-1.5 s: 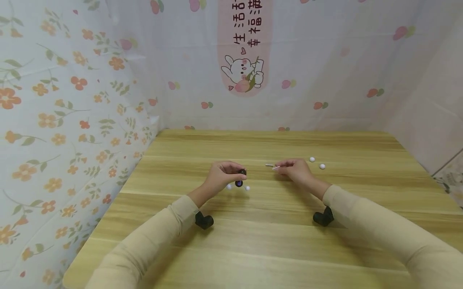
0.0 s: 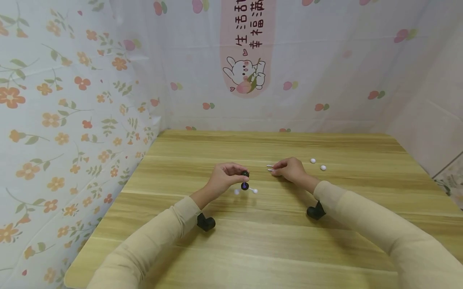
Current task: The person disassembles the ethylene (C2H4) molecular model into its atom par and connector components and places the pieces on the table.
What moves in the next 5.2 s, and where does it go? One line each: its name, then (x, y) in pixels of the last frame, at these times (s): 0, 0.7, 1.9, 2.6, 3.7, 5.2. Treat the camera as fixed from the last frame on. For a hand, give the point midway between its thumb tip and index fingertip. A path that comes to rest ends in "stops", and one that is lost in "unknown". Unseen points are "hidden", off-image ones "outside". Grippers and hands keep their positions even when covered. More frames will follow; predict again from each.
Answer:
black atom ball: (245, 186) (250, 185) (257, 182) (254, 180) (245, 177) (249, 179)
white atom ball: (255, 190) (262, 187) (269, 183) (268, 183) (285, 173) (328, 173)
white atom ball: (237, 192) (244, 192) (254, 192) (252, 192) (244, 188) (247, 190)
white connector stick: (251, 189) (256, 186) (263, 183) (261, 182) (253, 179) (257, 179)
left hand: (251, 176) (253, 176) (260, 179) (263, 183) (255, 179) (255, 181)
right hand: (275, 171) (271, 180) (270, 183) (267, 183) (287, 173) (329, 173)

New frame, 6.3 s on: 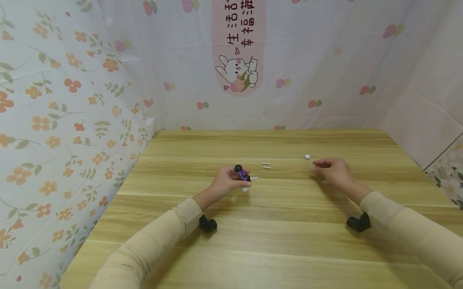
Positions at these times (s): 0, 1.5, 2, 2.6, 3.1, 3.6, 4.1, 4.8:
black ball with purple connectors: (239, 169) (241, 174) (241, 175) (233, 173) (229, 172) stops
white connector stick: (254, 178) (256, 182) (256, 183) (264, 176) (273, 173) (270, 172) (267, 174) (266, 173)
right hand: (316, 167) (257, 183) (258, 184) (267, 178) (276, 173) (273, 174) stops

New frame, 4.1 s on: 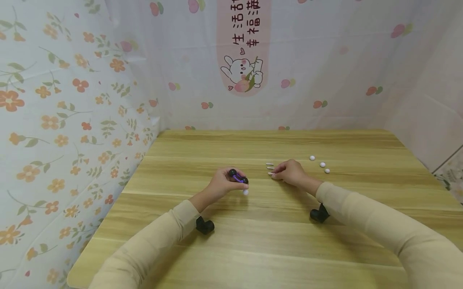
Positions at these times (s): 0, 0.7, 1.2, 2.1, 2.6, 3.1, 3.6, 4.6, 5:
black ball with purple connectors: (233, 173) (233, 174) (232, 175) (234, 177) (240, 180) (240, 183) stops
white atom ball: (245, 192) (246, 192) (249, 190) (255, 188) (260, 185) (260, 183) stops
white connector stick: hidden hidden (248, 186) (251, 185) (254, 184) stops
left hand: (249, 183) (249, 183) (249, 182) (253, 182) (254, 184) (257, 183) stops
right hand: (275, 176) (274, 175) (276, 175) (272, 181) (264, 186) stops

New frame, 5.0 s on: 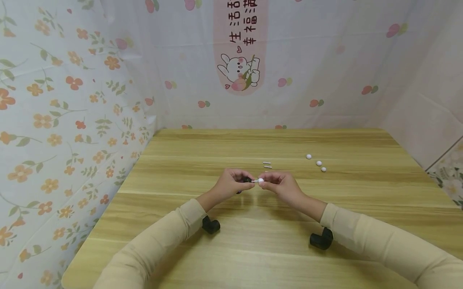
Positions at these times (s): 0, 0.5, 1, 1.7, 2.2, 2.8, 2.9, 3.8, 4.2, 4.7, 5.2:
black ball with purple connectors: (240, 182) (241, 185) (228, 186) (233, 187) (233, 187) (233, 187) (233, 187) (234, 187) stops
black atom ball: (248, 180) (248, 181) (235, 176) (239, 176) (240, 176) (240, 176) (240, 176) (242, 178) (245, 179) stops
white atom ball: (260, 181) (262, 181) (280, 176) (310, 173) (328, 175) stops
white connector stick: (255, 181) (256, 181) (243, 177) (246, 176) (248, 176) (248, 176) (248, 176) (250, 176) (253, 180) stops
left hand: (256, 184) (259, 185) (247, 180) (248, 179) (249, 178) (249, 178) (249, 179) (249, 179) (250, 181) stops
right hand: (261, 183) (262, 184) (279, 175) (311, 172) (329, 176) (328, 176) (328, 176) (302, 171) (275, 175) (257, 182) (256, 183)

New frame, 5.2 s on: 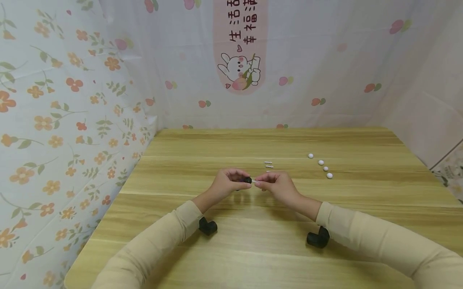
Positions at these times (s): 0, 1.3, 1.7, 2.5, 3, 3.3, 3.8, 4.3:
white connector stick: (255, 181) (271, 175) (270, 176) (269, 175) hidden hidden hidden hidden
left hand: (253, 182) (243, 179) (244, 180) (246, 181) (249, 181) (251, 181) (253, 183) (255, 184)
right hand: (257, 184) (275, 176) (274, 177) (276, 177) (269, 176) (263, 179) (258, 182) (256, 184)

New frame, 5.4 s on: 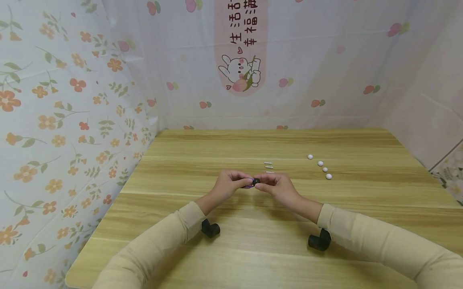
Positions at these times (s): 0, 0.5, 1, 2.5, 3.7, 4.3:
black ball with purple connectors: (246, 185) (244, 179) (241, 177) (243, 178) (230, 180) (233, 179)
black atom ball: (256, 181) (257, 182) (258, 178) (262, 182) hidden (297, 176)
left hand: (255, 181) (251, 177) (255, 183) (258, 184) (246, 185) (247, 185)

